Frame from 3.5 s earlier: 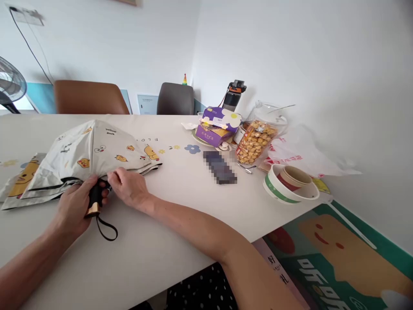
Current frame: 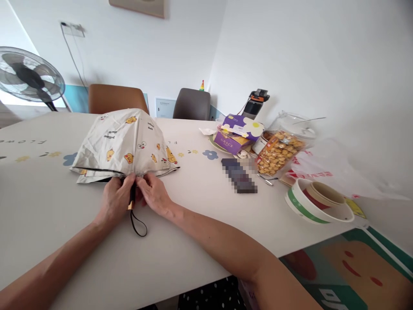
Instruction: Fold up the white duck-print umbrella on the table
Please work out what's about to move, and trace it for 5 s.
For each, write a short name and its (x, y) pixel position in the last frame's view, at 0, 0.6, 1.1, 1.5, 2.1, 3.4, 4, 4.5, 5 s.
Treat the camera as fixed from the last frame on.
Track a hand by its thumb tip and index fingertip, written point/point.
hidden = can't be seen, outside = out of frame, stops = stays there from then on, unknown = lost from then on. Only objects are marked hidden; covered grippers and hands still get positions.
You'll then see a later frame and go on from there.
white duck-print umbrella: (128, 151) (130, 154) (132, 156) (135, 156) (136, 158) (136, 158) (124, 156) (136, 160) (137, 162)
left hand: (135, 175)/(131, 189) (132, 177)/(137, 182) (135, 177)/(139, 184) (137, 184)/(137, 188) (143, 181)/(141, 189) (138, 175)/(137, 184) (138, 179)/(143, 187) (142, 180)/(142, 187) (140, 180)/(138, 181)
right hand: (138, 177)/(140, 187) (147, 175)/(145, 176) (149, 172)/(149, 176) (145, 171)/(149, 180) (145, 169)/(145, 178) (175, 151)/(174, 152) (85, 127)/(96, 135) unknown

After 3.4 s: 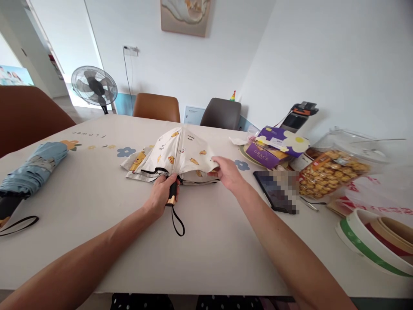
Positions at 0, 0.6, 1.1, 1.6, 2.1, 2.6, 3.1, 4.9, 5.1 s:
right hand: (211, 157)/(210, 157) (148, 128)/(154, 135) unknown

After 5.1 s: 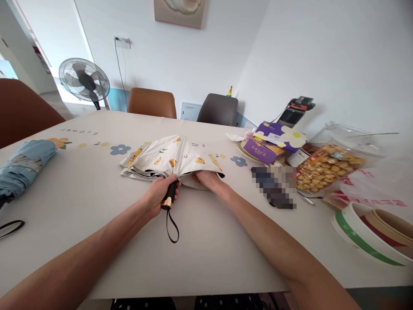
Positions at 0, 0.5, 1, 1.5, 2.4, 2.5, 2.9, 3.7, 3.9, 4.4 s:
white duck-print umbrella: (176, 160) (174, 159) (167, 157) (167, 158) (183, 140) (180, 138) (170, 154) (172, 155) (172, 157) (173, 158)
left hand: (178, 175)/(177, 181) (177, 175)/(177, 182) (180, 175)/(176, 183) (174, 170)/(172, 174) (165, 159)/(159, 171) (166, 158)/(162, 169) (173, 166)/(173, 173) (184, 172)/(176, 189) (186, 174)/(178, 191) (188, 180)/(187, 194)
right hand: (192, 164)/(189, 156) (184, 159)/(184, 152) (160, 148)/(162, 135) (177, 133)/(178, 130) (202, 146)/(192, 155) (203, 145)/(198, 152) (211, 160)/(207, 164) (180, 166)/(178, 180) (179, 168)/(179, 182) (183, 169)/(183, 186)

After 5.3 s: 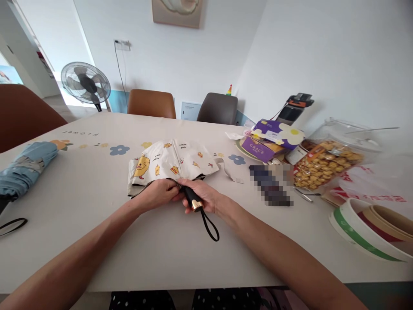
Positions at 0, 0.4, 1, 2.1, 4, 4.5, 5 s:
white duck-print umbrella: (174, 166) (178, 165) (183, 164) (181, 170) (180, 165) (191, 164) (185, 166)
left hand: (177, 188)/(171, 197) (183, 180)/(178, 189) (216, 165)/(216, 170) (146, 165)/(142, 165) (117, 167)/(119, 161) (184, 161)/(187, 159) (227, 173)/(227, 169)
right hand: (178, 181)/(176, 189) (180, 181)/(181, 190) (183, 188)/(185, 191) (190, 172)/(185, 186) (184, 174)/(182, 186) (185, 175)/(182, 186) (189, 177)/(189, 187)

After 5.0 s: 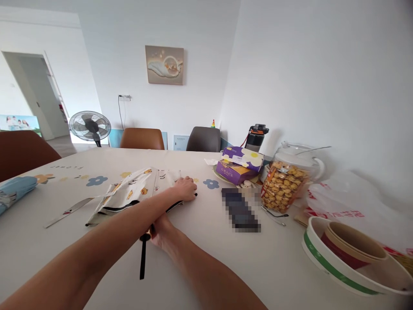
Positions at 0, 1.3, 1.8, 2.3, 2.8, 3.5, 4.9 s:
white duck-print umbrella: (148, 191) (146, 190) (147, 192) (153, 184) (154, 187) (150, 188) (157, 191)
left hand: (194, 197)/(196, 193) (105, 188)/(116, 182) (111, 197)/(115, 188) (137, 192)/(149, 182) (138, 195)/(148, 187) (138, 192)/(147, 183) (158, 176)/(162, 177)
right hand: (149, 202)/(147, 211) (141, 203)/(138, 213) (140, 204)/(141, 210) (146, 211)/(148, 214) (147, 204)/(151, 208) (168, 185)/(155, 201) (156, 195)/(156, 203)

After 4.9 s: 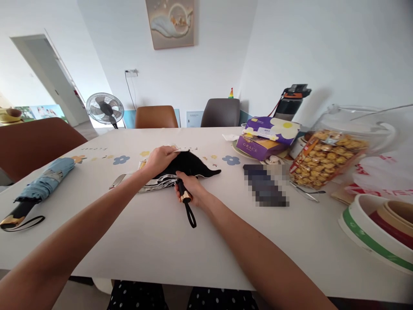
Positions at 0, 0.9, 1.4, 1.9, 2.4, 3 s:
white duck-print umbrella: (178, 169) (181, 158) (177, 166) (179, 163) (181, 161) (184, 163)
left hand: (178, 154)/(182, 156) (189, 119)/(188, 125) (169, 164)/(179, 163) (164, 171)/(172, 163) (161, 159)/(156, 161) (182, 149)/(169, 144)
right hand: (178, 172)/(178, 180) (178, 175)/(179, 180) (188, 170)/(179, 177) (177, 173)/(179, 179) (173, 178)/(178, 180) (173, 186)/(176, 188)

